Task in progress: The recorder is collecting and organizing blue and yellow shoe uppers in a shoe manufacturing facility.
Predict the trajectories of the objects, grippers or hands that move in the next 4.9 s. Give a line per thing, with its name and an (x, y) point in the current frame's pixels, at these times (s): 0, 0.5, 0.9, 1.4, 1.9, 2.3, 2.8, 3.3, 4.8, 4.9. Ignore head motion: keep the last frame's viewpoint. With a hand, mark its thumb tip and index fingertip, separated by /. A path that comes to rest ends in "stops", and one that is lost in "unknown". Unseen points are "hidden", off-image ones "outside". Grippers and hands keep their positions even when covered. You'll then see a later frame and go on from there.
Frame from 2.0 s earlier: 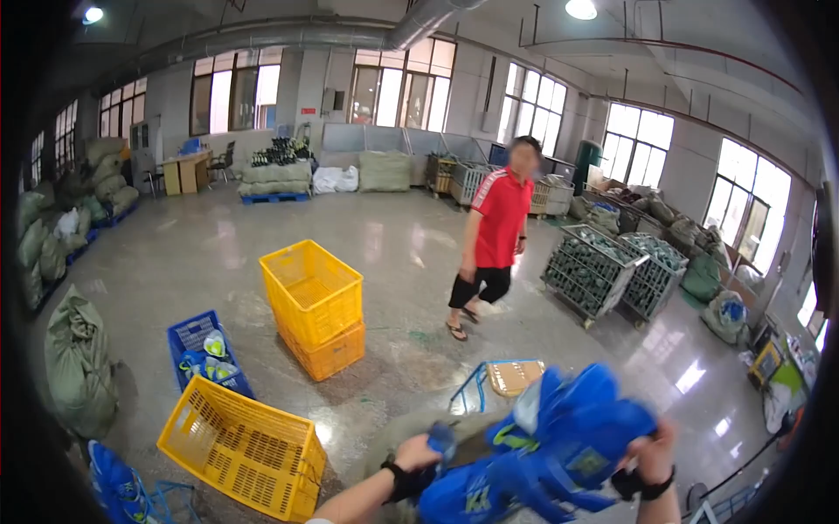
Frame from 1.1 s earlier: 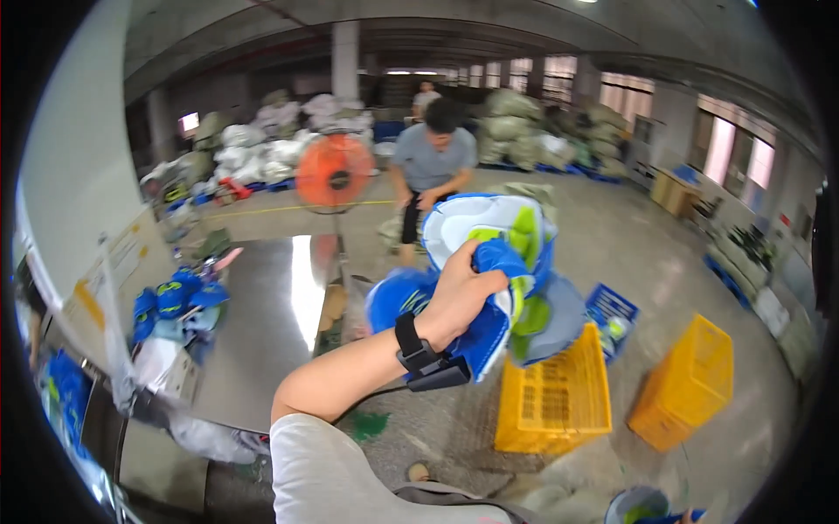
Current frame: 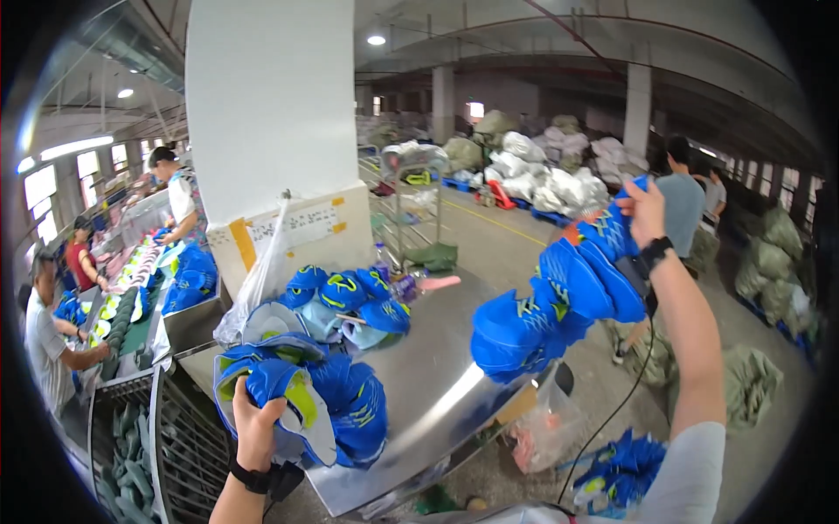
ring-shaped bundle of blue shoe uppers: (564, 295) (471, 254) (476, 321) stops
bunch of blue and yellow shoe uppers: (334, 400) (339, 394) (344, 380) (342, 301) (394, 417) (406, 401) (407, 389) (409, 403) (418, 380) (417, 385)
bunch of blue and yellow shoe uppers: hidden hidden hidden hidden (318, 424) (330, 421) (327, 407) (326, 409) (338, 411) (330, 419)
left hand: (280, 402)/(265, 375) (324, 434)/(297, 427) (278, 339)/(276, 330) (344, 392)/(280, 360) (444, 459)/(432, 448) (448, 456)/(434, 446) (432, 433)/(405, 421) (437, 483)/(431, 478) (398, 442)/(388, 442) (373, 423)/(363, 424)
right hand: (628, 181)/(630, 183) (541, 206)/(539, 203) (555, 333)/(561, 326) (495, 412)/(490, 397) (428, 405)/(416, 399) (471, 330)/(463, 326) (465, 463)/(456, 434) (438, 384)/(440, 374) (432, 419)/(405, 429) (425, 428)/(400, 429)

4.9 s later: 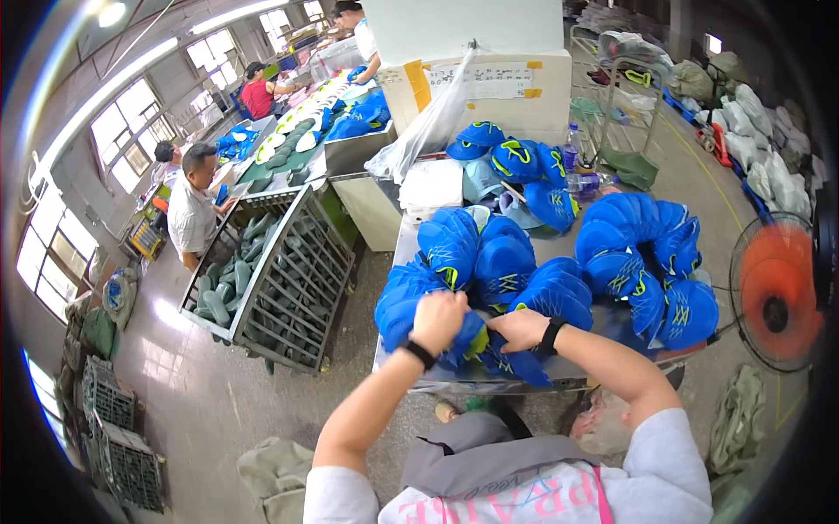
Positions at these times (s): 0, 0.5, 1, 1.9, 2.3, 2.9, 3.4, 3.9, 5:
bunch of blue and yellow shoe uppers: (531, 299) (544, 290) (534, 286) (524, 262) stops
bunch of blue and yellow shoe uppers: (426, 286) (432, 284) (432, 282) (434, 266) (431, 288) (434, 280) stops
pink string: hidden hidden hidden (488, 257) (490, 260) (493, 264) (485, 271) (507, 288) (519, 264)
left hand: (464, 311)/(453, 307) (493, 338)/(494, 319) (478, 372)/(488, 358) (440, 260)/(444, 256) (484, 277)/(481, 279) (486, 243)/(484, 250) (505, 240)/(507, 246) (505, 285)/(503, 283) (501, 268)/(500, 260)
right hand: (512, 346)/(488, 332) (534, 356)/(511, 320) (543, 348)/(527, 338) (535, 278)/(537, 260) (519, 277)/(516, 272) (515, 274)/(516, 276) (507, 270)/(509, 268) (517, 289)/(516, 286) (515, 249)/(520, 259)

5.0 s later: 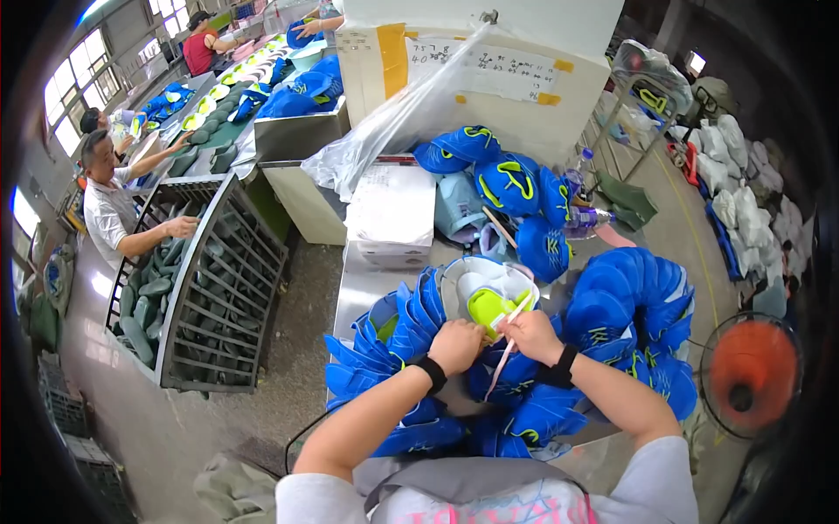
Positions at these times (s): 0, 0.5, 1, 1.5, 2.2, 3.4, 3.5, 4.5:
bunch of blue and yellow shoe uppers: (518, 373) (518, 373) (518, 373) (518, 377) (527, 373) (535, 384) (537, 381) (533, 374)
pink string: (506, 343) (532, 312) (635, 300) (470, 307) (442, 257) (453, 374) (454, 371) (450, 411)
left hand: (481, 344)/(481, 330) (490, 354)/(488, 346) (499, 344)/(491, 339) (455, 311)/(453, 315) (416, 242)/(427, 244) (462, 435)/(468, 414) (458, 431)/(464, 414) (439, 409)/(436, 413)
right hand: (504, 324)/(506, 333) (530, 292)/(524, 279) (750, 220)/(746, 179) (491, 316)/(498, 311) (541, 292)/(532, 252) (527, 448)/(520, 445) (527, 449)/(520, 445) (517, 430)/(508, 417)

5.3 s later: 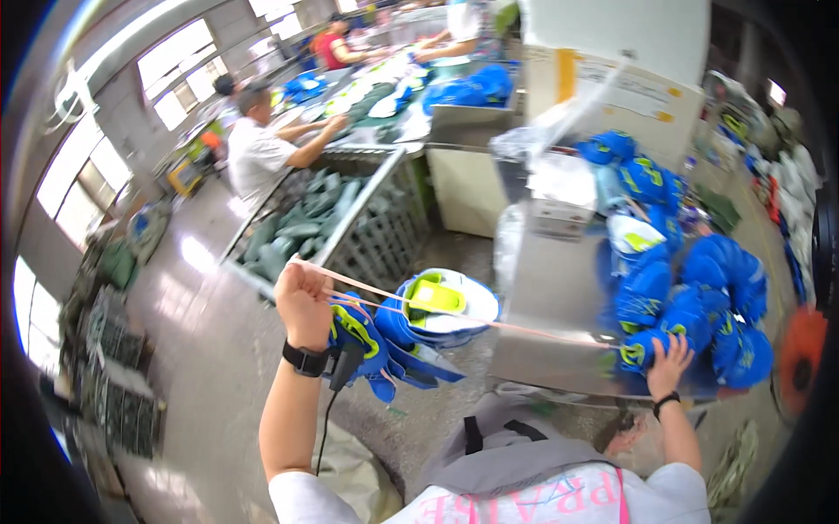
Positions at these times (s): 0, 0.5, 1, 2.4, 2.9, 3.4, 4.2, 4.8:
bunch of blue and yellow shoe uppers: (400, 327) (297, 354) (308, 234) (358, 222) (358, 150) (402, 81) (467, 90) (463, 93)
pink string: (419, 305) (355, 362) (476, 351) (322, 180) (357, 110) (403, 62) (476, 78) (457, 80)
left hand: (292, 261)/(298, 283) (182, 291)/(190, 306) (223, 204)/(223, 180) (293, 145)/(288, 162) (345, 82)/(337, 101) (353, 25)/(358, 36) (453, 86)/(460, 92) (445, 80)/(450, 90)
right hand: (658, 362)/(658, 342) (658, 377)/(668, 343) (636, 375)/(639, 347) (251, 212)/(247, 206) (376, 149)/(375, 140) (426, 48)/(426, 52) (493, 69)/(496, 66) (489, 82)/(489, 86)

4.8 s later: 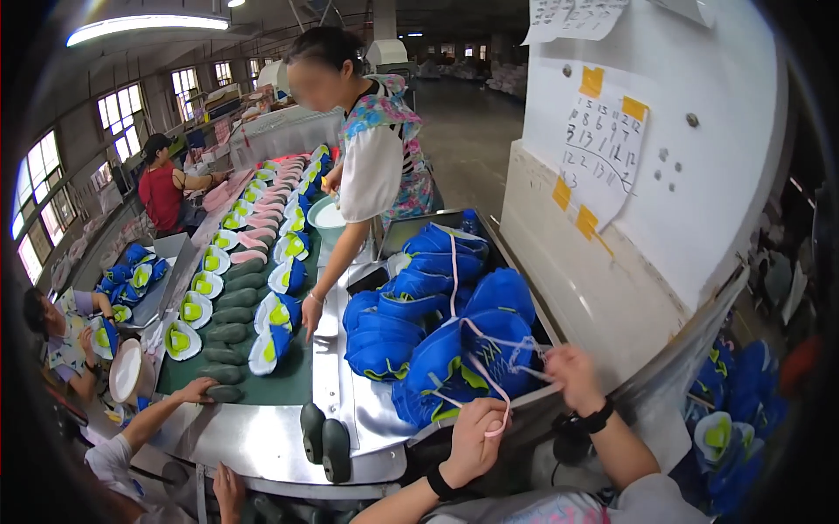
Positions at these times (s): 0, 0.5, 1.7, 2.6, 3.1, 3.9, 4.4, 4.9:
bunch of blue and yellow shoe uppers: (728, 452) (728, 452) (728, 452) (728, 452) (728, 452) (721, 466) (680, 482) (680, 486)
bunch of blue and yellow shoe uppers: (459, 354) (459, 354) (459, 347) (487, 354) stops
pink string: (482, 367) (547, 457) hidden hidden hidden hidden (741, 443) hidden
left hand: (503, 421)/(506, 424) (627, 501)/(625, 489) (417, 374)/(405, 349) unknown
right hand: (555, 357)/(548, 358) (540, 463)/(537, 429) unknown

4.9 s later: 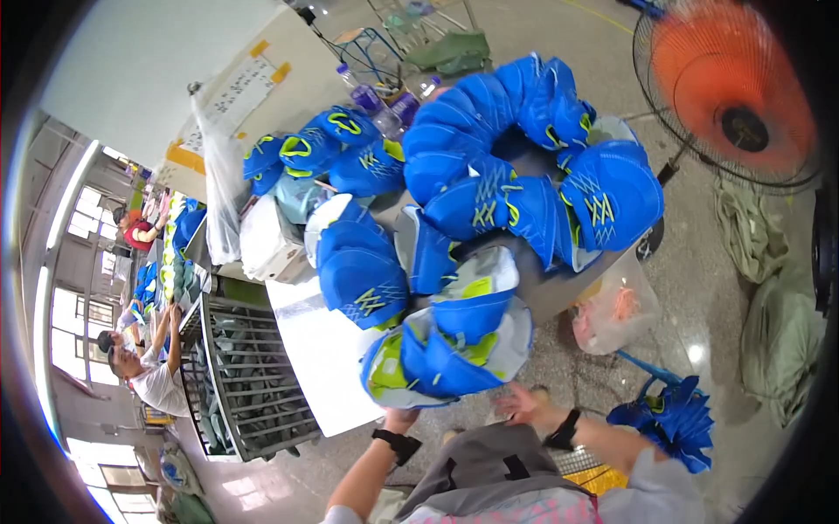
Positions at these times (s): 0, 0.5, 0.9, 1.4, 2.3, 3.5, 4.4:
bunch of blue and yellow shoe uppers: (417, 308) (442, 287) (446, 288) (441, 296) (390, 286) (395, 333) (397, 287)
left hand: (430, 391)/(427, 382) (402, 335)/(395, 329) (476, 287)/(488, 271) (506, 314)/(518, 304) (336, 302)/(306, 259) (373, 359)/(376, 312) (358, 282)/(370, 247)
right hand: (528, 412)/(522, 377) (531, 338)/(516, 325) (537, 354)/(526, 340) (530, 368)/(522, 347) (429, 362)/(460, 328) (441, 339)/(442, 325) (432, 290)/(437, 283)

